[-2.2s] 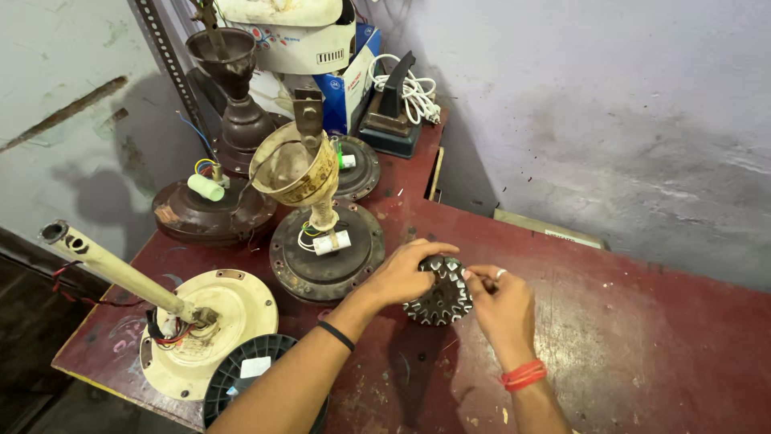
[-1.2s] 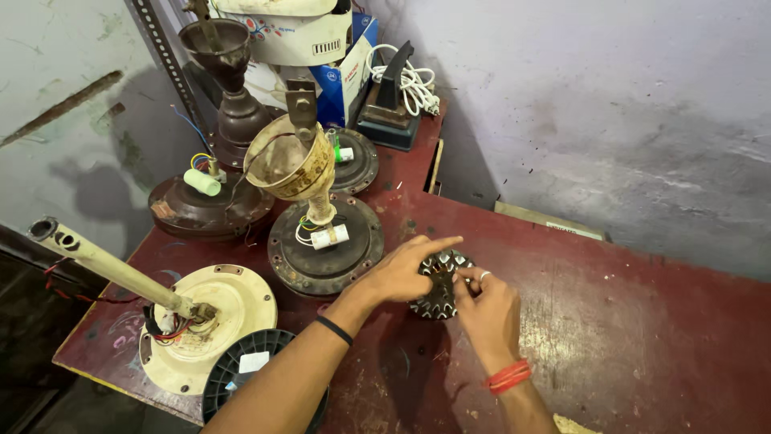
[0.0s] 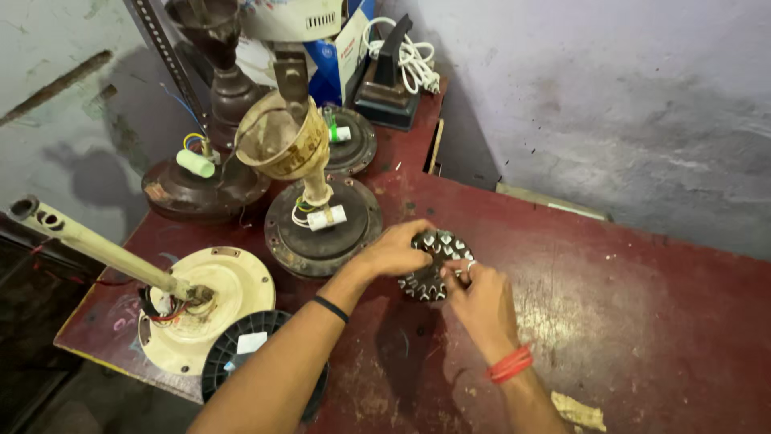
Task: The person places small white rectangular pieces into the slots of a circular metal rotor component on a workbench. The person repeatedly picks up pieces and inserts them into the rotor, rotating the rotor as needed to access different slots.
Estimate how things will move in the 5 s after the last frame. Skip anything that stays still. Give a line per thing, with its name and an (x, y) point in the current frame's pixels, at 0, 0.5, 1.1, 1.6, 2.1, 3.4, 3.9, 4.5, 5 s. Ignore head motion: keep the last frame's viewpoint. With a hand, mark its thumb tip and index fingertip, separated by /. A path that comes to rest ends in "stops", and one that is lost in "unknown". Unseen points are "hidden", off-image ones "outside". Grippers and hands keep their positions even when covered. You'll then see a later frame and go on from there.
left hand: (429, 259)/(434, 236) (427, 261)/(435, 240) (427, 259)/(432, 248) (436, 254)/(437, 243) (432, 252)/(435, 244) (438, 259)/(435, 250) (442, 269)/(441, 248) (438, 268)/(429, 259) (435, 264)/(433, 267)
right hand: (447, 272)/(448, 266) (449, 263)/(452, 256) (457, 289)/(453, 285) (450, 287)/(453, 279) (444, 257)/(446, 249) (450, 265)/(449, 234) (452, 271)/(448, 241) (459, 268)/(469, 236) (434, 284)/(441, 282)

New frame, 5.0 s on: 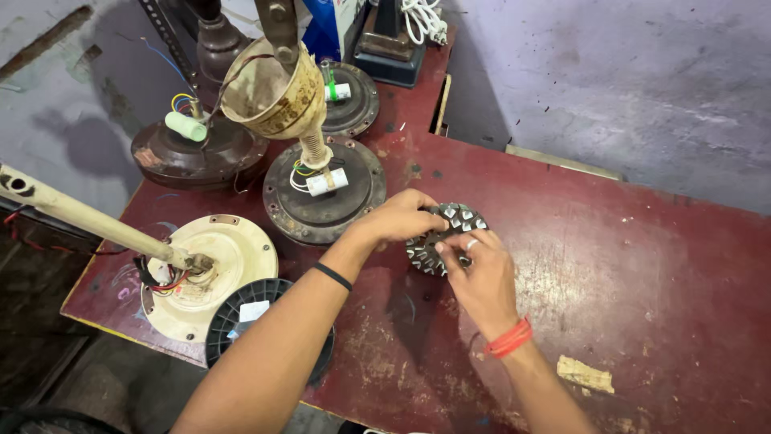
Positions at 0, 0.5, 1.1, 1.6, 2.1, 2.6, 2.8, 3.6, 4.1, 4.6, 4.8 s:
left hand: (441, 226)/(439, 229) (444, 228)/(450, 197) (442, 222)/(451, 209) (435, 214)/(446, 195) (439, 224)/(440, 194) (457, 246)/(430, 245) (441, 246)/(430, 262) (418, 191)/(415, 196) (430, 191)/(441, 196) (430, 193)/(444, 208) (432, 195)/(444, 210)
right hand: (440, 245)/(447, 243) (456, 275)/(457, 281) (455, 229)/(464, 216) (452, 225)/(461, 191) (450, 228)/(446, 201) (454, 226)/(448, 210) (452, 226)/(447, 214) (464, 218)/(468, 198) (446, 238)/(451, 228) (443, 230)/(447, 229) (448, 239)/(454, 234)

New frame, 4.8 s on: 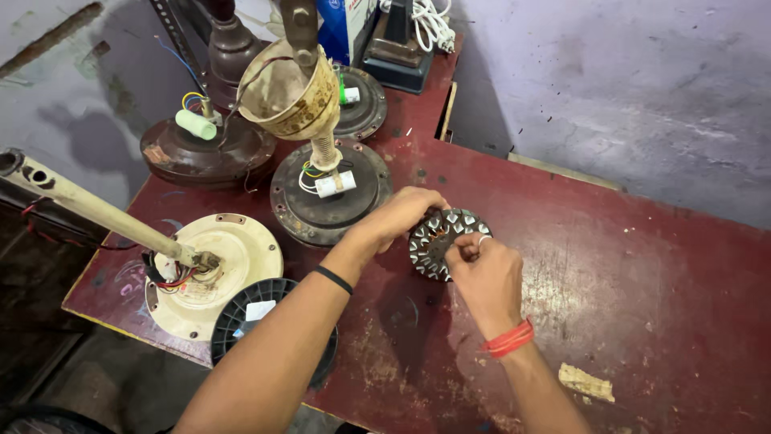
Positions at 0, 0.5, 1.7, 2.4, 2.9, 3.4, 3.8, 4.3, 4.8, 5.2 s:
round slotted metal rotor with white inserts: (448, 245) (451, 245) (505, 262) (480, 262) (453, 246) stops
left hand: (439, 201)/(450, 217) (438, 212)/(450, 210) (507, 279)/(505, 231) (488, 245)/(479, 224) (451, 241)/(460, 208) (454, 239)/(455, 208) (444, 241)/(455, 199) (449, 236)/(451, 209) (457, 232)/(448, 217) (456, 231)/(451, 221)
right hand: (454, 246)/(460, 241) (474, 235)/(474, 233) (543, 253)/(533, 244) (512, 254)/(507, 247) (464, 242)/(465, 238) (462, 249)/(465, 243) (452, 254)/(458, 249) (462, 239)/(470, 217) (464, 241)/(477, 218) (456, 256)/(466, 241)

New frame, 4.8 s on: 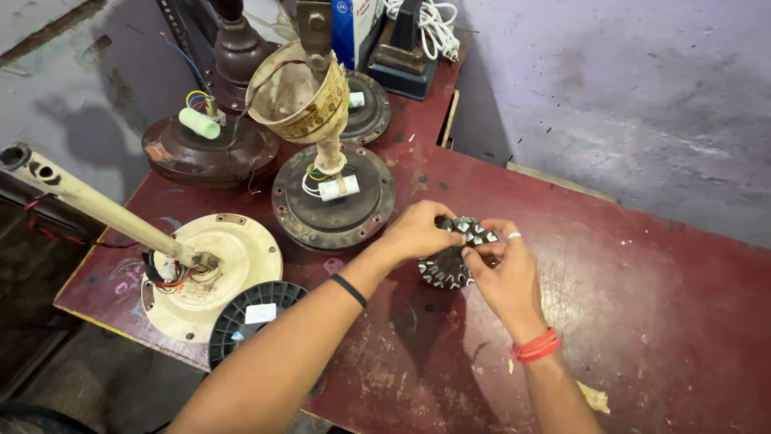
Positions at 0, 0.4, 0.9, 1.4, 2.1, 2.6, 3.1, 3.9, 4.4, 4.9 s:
left hand: (460, 241)/(452, 225) (460, 240)/(454, 229) (452, 237)/(448, 244) (437, 223)/(451, 230) (446, 228)/(442, 237) (473, 270)/(445, 285) (465, 248)/(448, 268) (455, 235)/(443, 246) (445, 237)/(442, 234) (452, 233)/(446, 240)
right hand: (469, 251)/(482, 228) (460, 264)/(470, 250) (459, 254)/(465, 238) (463, 242)/(469, 233) (461, 243)/(460, 222) (467, 242)/(465, 228) (467, 248)/(470, 235) (468, 240)/(469, 226) (473, 233)/(475, 229) (484, 247)/(474, 227)

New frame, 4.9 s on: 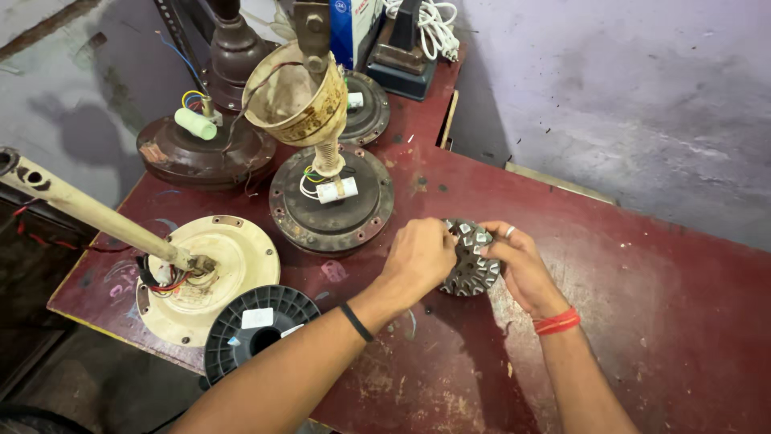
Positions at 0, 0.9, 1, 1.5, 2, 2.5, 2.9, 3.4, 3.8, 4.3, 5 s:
left hand: (453, 238)/(447, 244) (445, 254)/(444, 253) (441, 257)/(442, 256) (437, 265)/(440, 264) (448, 284)/(449, 281) (441, 316)/(441, 325) (458, 243)/(456, 263) (461, 222)/(456, 243) (462, 214)/(453, 235) (456, 213)/(448, 236) (465, 242)/(445, 248)
right hand: (485, 251)/(475, 231) (467, 247)/(468, 237) (467, 247)/(468, 238) (465, 246)/(467, 237) (467, 244)/(471, 243) (466, 270)/(465, 242) (470, 265)/(469, 248) (473, 250)/(475, 230) (465, 252)/(470, 223) (466, 251)/(466, 211) (467, 255)/(468, 216)

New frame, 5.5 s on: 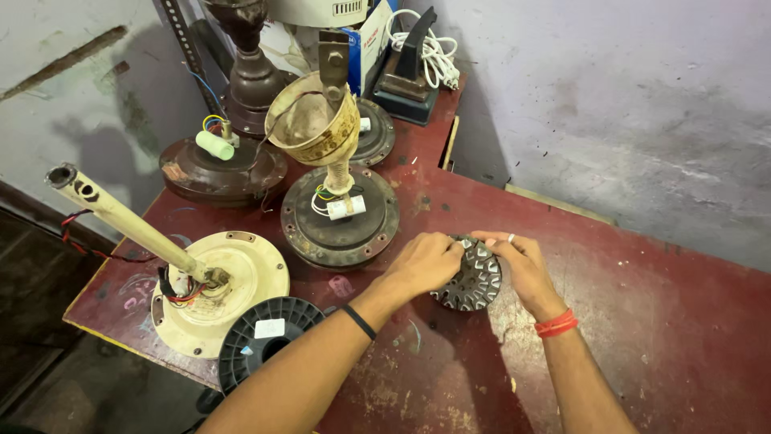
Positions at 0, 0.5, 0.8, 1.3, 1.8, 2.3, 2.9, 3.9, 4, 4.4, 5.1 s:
left hand: (456, 244)/(451, 259) (451, 246)/(441, 270) (457, 249)/(448, 266) (451, 252)/(437, 274) (450, 255)/(436, 273) (452, 263)/(437, 287) (461, 250)/(443, 274) (453, 275)/(442, 283) (453, 276)/(441, 284) (452, 286)/(436, 291) (460, 272)/(444, 270)
right hand: (491, 243)/(475, 236) (481, 244)/(470, 246) (476, 250)/(468, 243) (476, 250)/(469, 241) (472, 258)/(467, 243) (469, 258)/(466, 251) (476, 250)/(468, 251) (463, 260)/(469, 251) stops

